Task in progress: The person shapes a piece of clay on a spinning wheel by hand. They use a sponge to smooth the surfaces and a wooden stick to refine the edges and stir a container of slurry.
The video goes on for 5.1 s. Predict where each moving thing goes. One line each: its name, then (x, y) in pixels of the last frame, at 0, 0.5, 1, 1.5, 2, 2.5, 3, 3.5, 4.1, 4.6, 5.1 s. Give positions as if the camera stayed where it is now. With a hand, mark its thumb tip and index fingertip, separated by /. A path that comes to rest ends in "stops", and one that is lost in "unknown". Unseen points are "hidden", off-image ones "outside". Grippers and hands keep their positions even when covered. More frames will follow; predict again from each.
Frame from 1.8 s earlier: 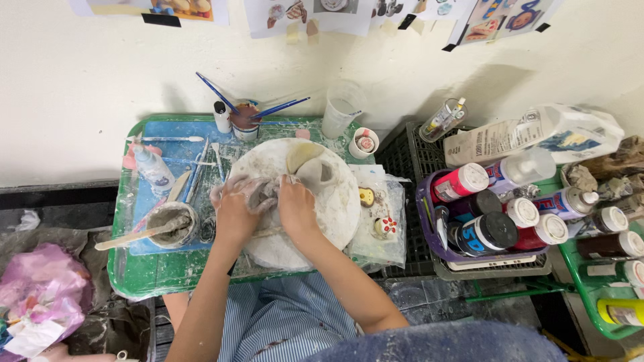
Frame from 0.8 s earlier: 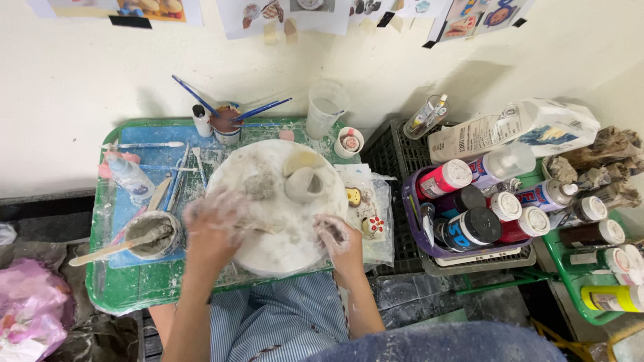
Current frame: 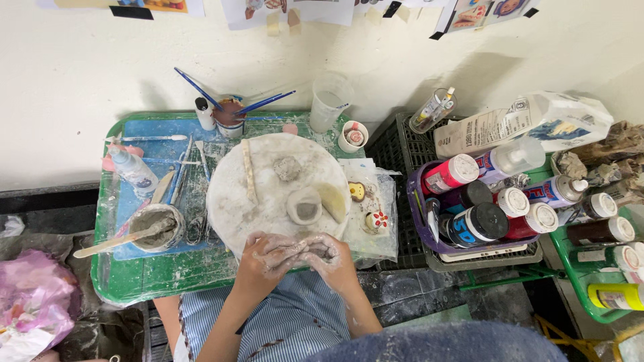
small gray clay piece: (313, 248) (304, 247) (302, 243) (300, 244) (303, 244) (301, 237) (305, 240) (308, 214) (305, 204) stops
left hand: (296, 261)/(300, 246) (291, 256)/(291, 234) (288, 251)/(291, 234) (292, 254)/(292, 242) (292, 256)/(292, 244) (286, 252)/(287, 236) (294, 253)/(295, 238) (296, 221)/(295, 211) (294, 213)/(296, 197) (292, 215)/(291, 203) (297, 222)/(294, 200)
right hand: (306, 255)/(305, 246) (305, 253)/(303, 239) (309, 251)/(305, 237) (311, 250)/(307, 235) (307, 249)/(304, 240) (311, 249)/(308, 229) (311, 238)/(308, 235) (316, 221)/(324, 205) (315, 211)/(318, 205) (311, 207)/(316, 199) (315, 209)/(320, 198)

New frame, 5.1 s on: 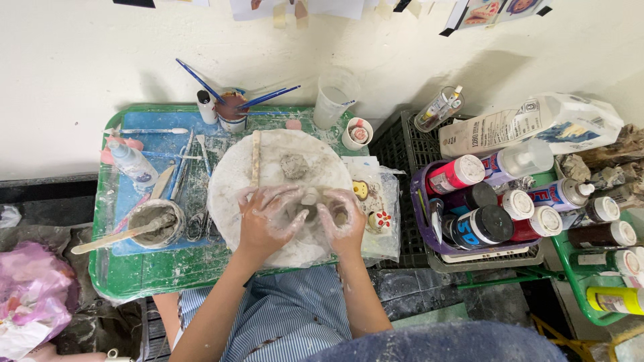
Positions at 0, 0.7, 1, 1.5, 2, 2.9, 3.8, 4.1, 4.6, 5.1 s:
right hand: (320, 206)/(325, 195) (314, 207)/(325, 186) (320, 211)/(329, 186) (323, 209)/(333, 185) (320, 205)/(330, 180) (314, 203)/(326, 174) (323, 195)/(325, 172) (313, 197)/(322, 175) (322, 202)/(325, 178) (321, 202)/(320, 182)

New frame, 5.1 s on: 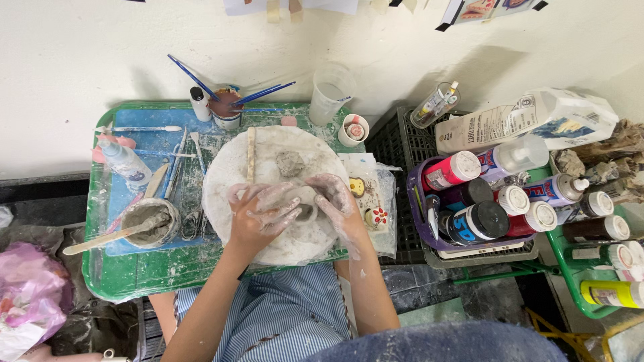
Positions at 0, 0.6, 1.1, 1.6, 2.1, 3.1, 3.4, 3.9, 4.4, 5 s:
left hand: (290, 221)/(293, 205) (292, 211)/(292, 194) (293, 205)/(290, 185) (300, 204)/(297, 181) (281, 198)/(284, 183) (289, 217)/(296, 194) (290, 218)/(299, 193) (289, 214)/(297, 193) (284, 216)/(296, 193) (283, 215)/(295, 190)
right hand: (315, 199)/(315, 179) (317, 205)/(327, 179) (312, 200)/(321, 180) (310, 203)/(321, 175) (301, 205)/(316, 176) (311, 189)/(320, 172) (312, 197)/(322, 170) (312, 197)/(316, 178) (300, 201)/(317, 174) (304, 199)/(318, 171)

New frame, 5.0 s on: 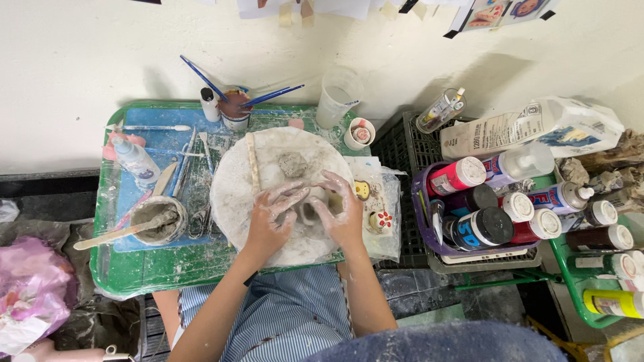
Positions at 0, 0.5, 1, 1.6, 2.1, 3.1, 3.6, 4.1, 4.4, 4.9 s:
left hand: (292, 216)/(305, 192) (293, 217)/(306, 193) (290, 214)/(299, 187) (288, 215)/(299, 196) (288, 216)/(302, 196) (288, 213)/(301, 197) (289, 213)/(301, 197) (289, 214)/(301, 197) (288, 215)/(301, 196) (299, 222)/(299, 205)
right hand: (313, 201)/(328, 174) (315, 201)/(330, 163) (313, 201)/(331, 164) (312, 207)/(332, 162) (312, 203)/(332, 161) (313, 209)/(333, 168) (316, 209)/(336, 171) (310, 209)/(330, 172) (334, 204)/(346, 176) (339, 213)/(332, 197)

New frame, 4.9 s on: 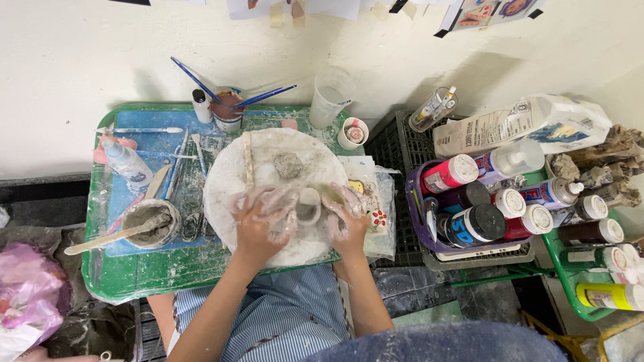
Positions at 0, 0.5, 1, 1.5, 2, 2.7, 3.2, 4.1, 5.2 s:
small gray clay pot: (307, 206) (312, 196) (315, 180) (309, 172) (305, 175) (306, 174) (308, 173) (313, 194) (298, 209)
left hand: (293, 223)/(292, 206) (283, 204)/(284, 182) (294, 187)/(304, 165) (286, 184)/(289, 156) (302, 170)/(304, 155) (304, 171)/(310, 154) (307, 169)/(312, 151) (272, 205)/(262, 184) (279, 215)/(284, 192)
right hand: (332, 213)/(325, 197) (339, 190)/(341, 185) (314, 214)/(314, 186) (311, 206)/(306, 183) (313, 203)/(313, 170) (316, 192)/(327, 160) (312, 192)/(320, 162) (319, 196)/(317, 171) (317, 219)/(319, 211)

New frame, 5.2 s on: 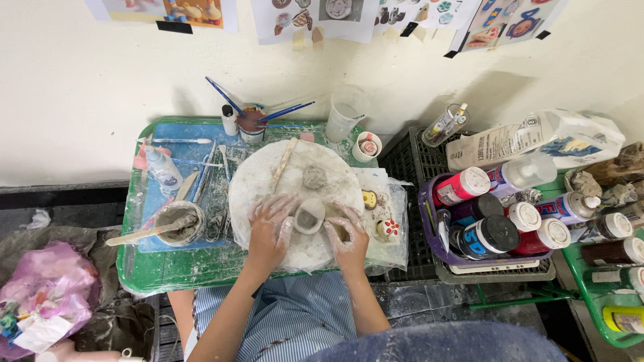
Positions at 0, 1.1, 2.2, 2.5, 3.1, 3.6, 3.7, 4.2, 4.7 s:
small gray clay pot: (309, 216) (307, 218) (310, 219) (306, 222) (312, 216) (312, 213) (311, 214) (293, 215) (293, 215)
yellow sponge: (315, 155) (315, 155) (319, 218) (310, 217) (330, 219) (329, 221) (342, 219) (344, 223) (327, 212)
rough gray clay lump: (314, 177) (309, 180) (292, 179) stops
left hand: (291, 221)/(297, 199) (288, 225)/(294, 203) (320, 246)/(306, 197) (318, 248)/(304, 196) (321, 242)/(304, 197) (309, 228)/(305, 198) (307, 226)/(304, 199) (299, 239)/(282, 191) (308, 227)/(292, 196)
right hand: (327, 228)/(329, 220) (313, 189)/(312, 169) (329, 233)/(322, 212) (322, 234)/(314, 207) (336, 228)/(327, 215) (338, 238)/(330, 219) (347, 228)/(341, 215) (338, 225)/(336, 214) (319, 220)/(324, 201)

